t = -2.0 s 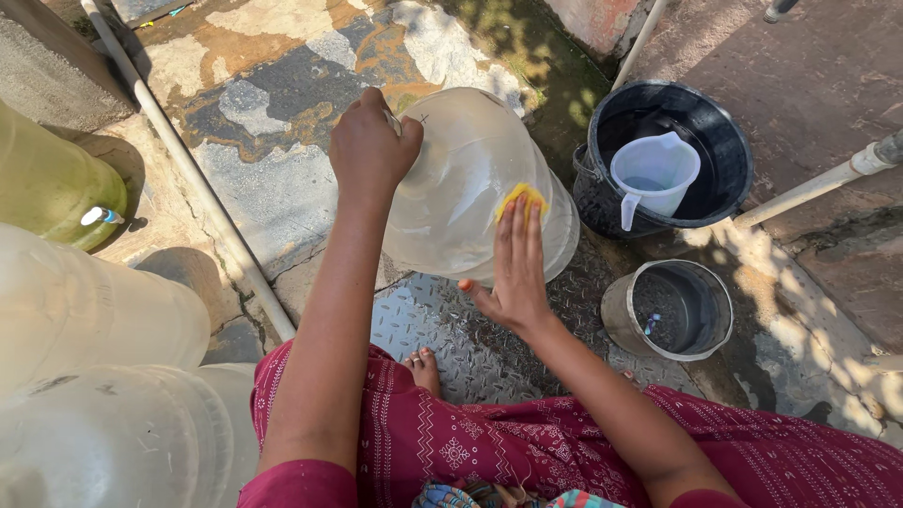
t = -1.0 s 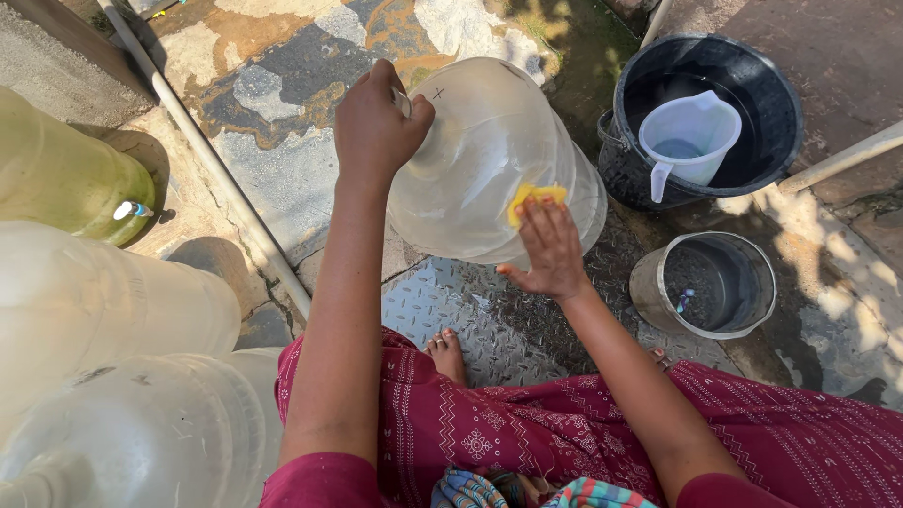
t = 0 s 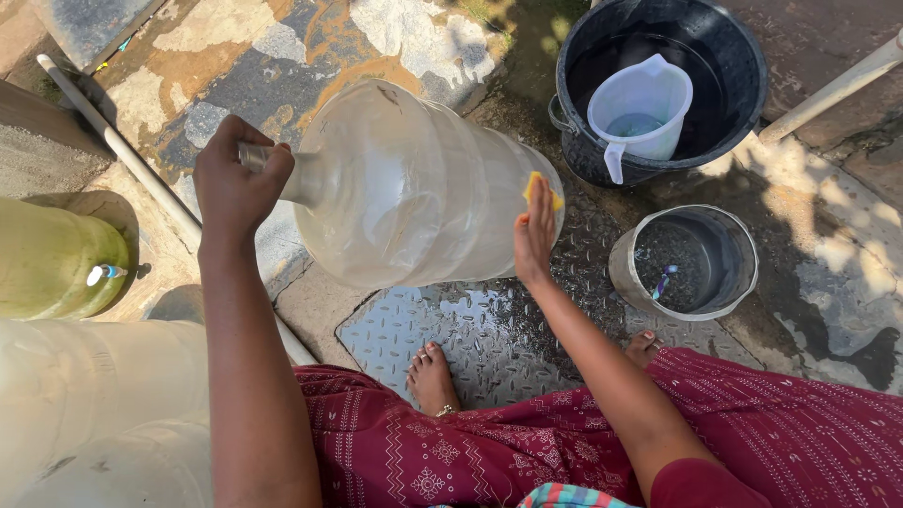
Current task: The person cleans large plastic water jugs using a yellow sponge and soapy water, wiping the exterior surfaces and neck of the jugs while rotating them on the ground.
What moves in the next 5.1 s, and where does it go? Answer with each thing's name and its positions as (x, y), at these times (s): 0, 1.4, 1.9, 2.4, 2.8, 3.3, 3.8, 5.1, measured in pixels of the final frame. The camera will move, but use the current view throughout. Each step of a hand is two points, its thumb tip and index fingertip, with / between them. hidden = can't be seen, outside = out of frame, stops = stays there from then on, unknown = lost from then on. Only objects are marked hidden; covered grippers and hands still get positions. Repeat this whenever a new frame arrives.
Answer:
yellow sponge: (542, 192) (513, 173) (439, 206) (469, 184) (573, 203) (560, 186) (574, 208) (417, 278)
left hand: (279, 152)/(266, 150) (267, 152)/(241, 159) (283, 160)/(267, 162) (284, 164)/(268, 162) (281, 161)/(265, 162) (296, 159)/(267, 164) (281, 164)/(258, 165) (314, 156)/(282, 144)
right hand: (525, 217)/(539, 176) (502, 208)/(521, 162) (421, 293)/(434, 209) (460, 259)/(468, 187) (580, 211)/(576, 200) (561, 189)/(558, 169) (577, 213)/(574, 198) (400, 346)/(390, 291)

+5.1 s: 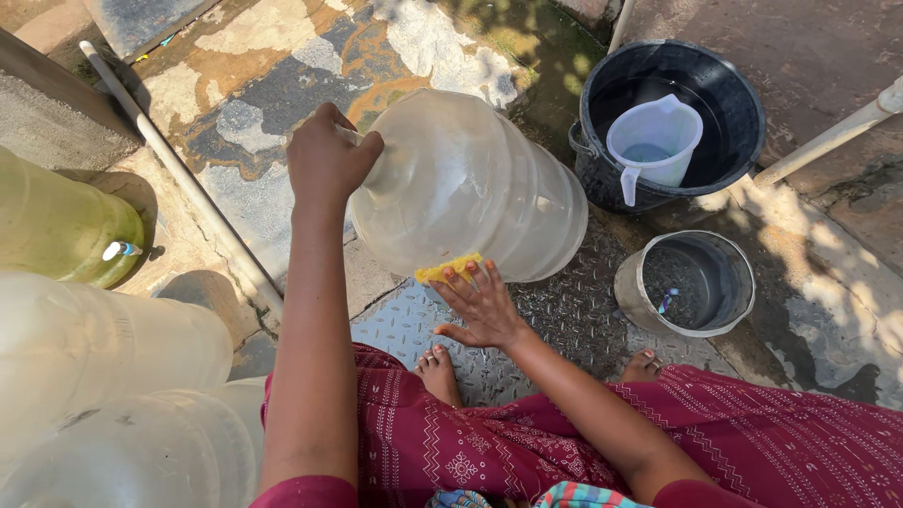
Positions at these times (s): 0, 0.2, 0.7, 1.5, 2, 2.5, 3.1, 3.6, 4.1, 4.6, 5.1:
clear plastic water jug: (466, 190) (459, 195) (465, 209) (461, 208) (460, 192) (471, 186) (466, 207) (458, 199) (465, 198) (465, 193) (473, 187)
yellow sponge: (449, 268) (484, 146) (468, 143) (473, 145) (520, 221) (519, 225) (593, 228) (537, 175) (477, 194) (476, 207) (583, 248)
left hand: (374, 144)/(345, 131) (380, 149)/(354, 140) (407, 154)/(380, 144) (426, 151)/(399, 135) (389, 146)/(365, 131) (377, 144)/(350, 130) (359, 145)/(320, 148) (340, 145)/(304, 146) (344, 138)/(323, 143) (335, 135)/(317, 141) (364, 140)/(343, 139)
right hand: (425, 331)/(424, 276) (490, 208)/(488, 153) (432, 204)/(448, 146) (427, 225)/(458, 145) (492, 282)/(513, 223) (486, 289)/(514, 228) (626, 201)/(577, 213) (531, 218)/(544, 177) (479, 273)/(479, 201) (465, 285)/(480, 214) (621, 236)/(581, 237)

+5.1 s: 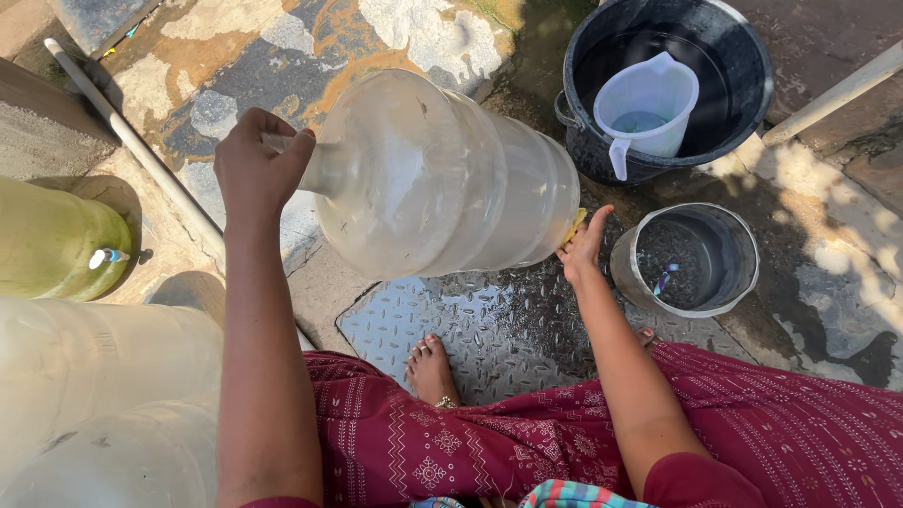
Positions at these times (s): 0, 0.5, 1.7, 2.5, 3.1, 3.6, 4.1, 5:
clear plastic water jug: (437, 176) (421, 192) (430, 213) (443, 241) (461, 216) (423, 189) (423, 187) (434, 185)
yellow sponge: (574, 226) (423, 189) (448, 167) (392, 120) (419, 177) (444, 228) (557, 181) (482, 186)
left hand: (308, 137)/(287, 137) (275, 134)/(253, 145) (351, 165)/(330, 149) (360, 139)/(358, 148) (388, 133)/(383, 135) (301, 123)/(300, 128) (298, 124)/(295, 130) (268, 117)/(268, 144)
right hand: (614, 211)/(573, 212) (439, 267)/(436, 197) (509, 236)/(458, 161) (390, 143)/(388, 129) (358, 255)/(351, 224) (415, 318)/(419, 234) (543, 206)/(559, 173) (610, 205)/(553, 211)

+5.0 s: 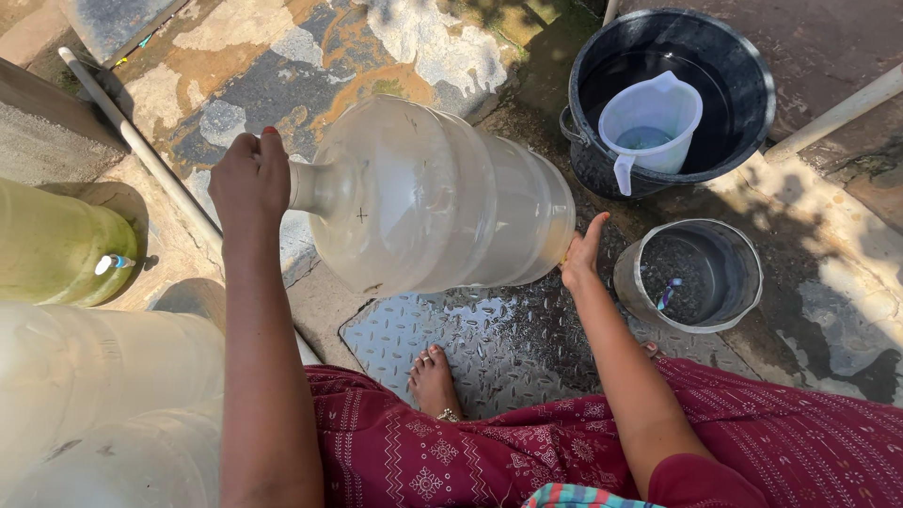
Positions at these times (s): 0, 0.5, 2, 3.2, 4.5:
clear plastic water jug: (433, 198) (437, 205) (430, 197) (428, 198) (420, 220)
yellow sponge: (479, 199) (423, 203) (508, 173) hidden hidden
left hand: (271, 129)/(270, 155) (293, 155)/(262, 172) (306, 146)/(272, 155) (290, 150)/(274, 158) (244, 188)/(232, 201)
right hand: (609, 219)/(553, 224) (446, 279)/(426, 206) (498, 211)/(501, 167) (565, 231)/(559, 235) (561, 211)/(550, 219)

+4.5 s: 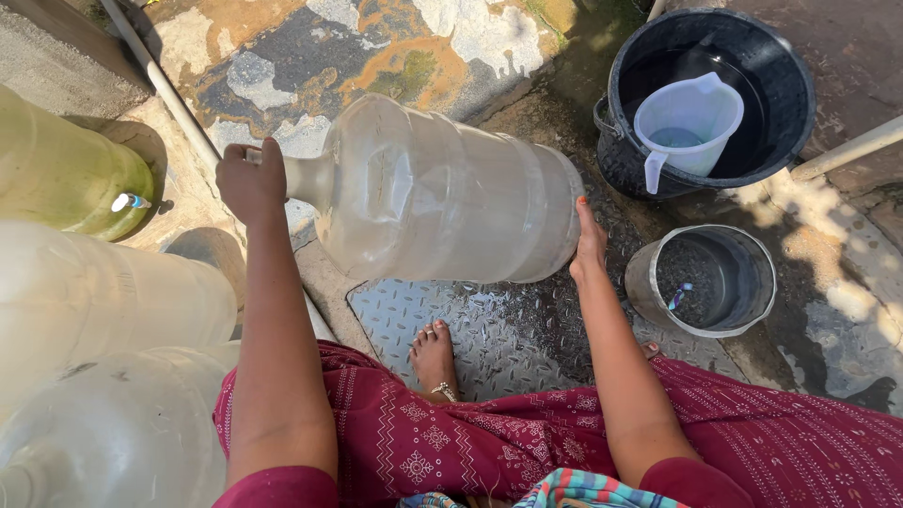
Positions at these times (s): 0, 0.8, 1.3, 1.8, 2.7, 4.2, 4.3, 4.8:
clear plastic water jug: (440, 195) (376, 228) (383, 207) (383, 211) (383, 214) (388, 225) (394, 231) (419, 249)
yellow sponge: hidden (498, 219) (494, 154) (497, 174) (493, 166) (497, 165) (493, 196) (492, 213)
left hand: (270, 143)/(257, 155) (477, 177)/(468, 150) (474, 178)/(472, 156) (468, 165)/(464, 147) (468, 167)/(464, 147) (466, 172)/(468, 159) (467, 168)/(477, 164) (365, 231)/(306, 224)
right hand: (582, 202)/(569, 209) (493, 253)/(496, 223) (501, 158)/(491, 155) (514, 188)/(489, 183) (508, 171)/(472, 178) (506, 178)/(497, 163) (491, 219)/(490, 194) (474, 249)/(490, 206)

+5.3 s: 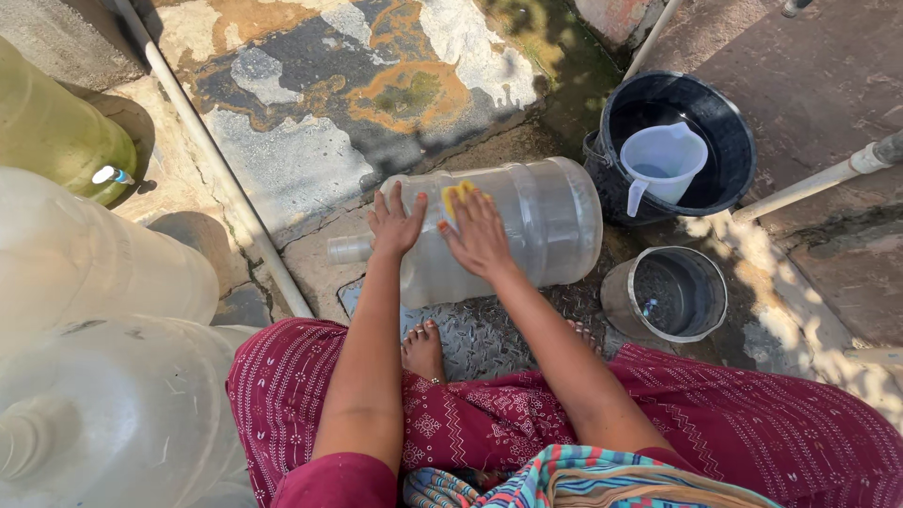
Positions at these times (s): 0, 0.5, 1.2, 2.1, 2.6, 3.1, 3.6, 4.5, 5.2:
yellow sponge: (459, 196) (557, 179) (599, 209) (566, 177) (439, 246) (606, 195) (432, 211) (602, 182) (503, 187)
left hand: (431, 208)/(395, 183) (419, 198)/(392, 177) (404, 226)/(365, 218) (414, 199)/(393, 188) (414, 194)/(393, 185) (404, 217)/(373, 212) (401, 194)/(372, 192) (399, 184)/(376, 179) (410, 198)/(377, 189)
right hand: (442, 225)/(456, 191) (518, 198)/(554, 172) (575, 207)/(586, 196) (531, 203)/(564, 167) (431, 302)/(430, 250) (574, 188)/(596, 201) (415, 261)/(421, 213) (568, 208)/(599, 186) (468, 225)/(495, 186)

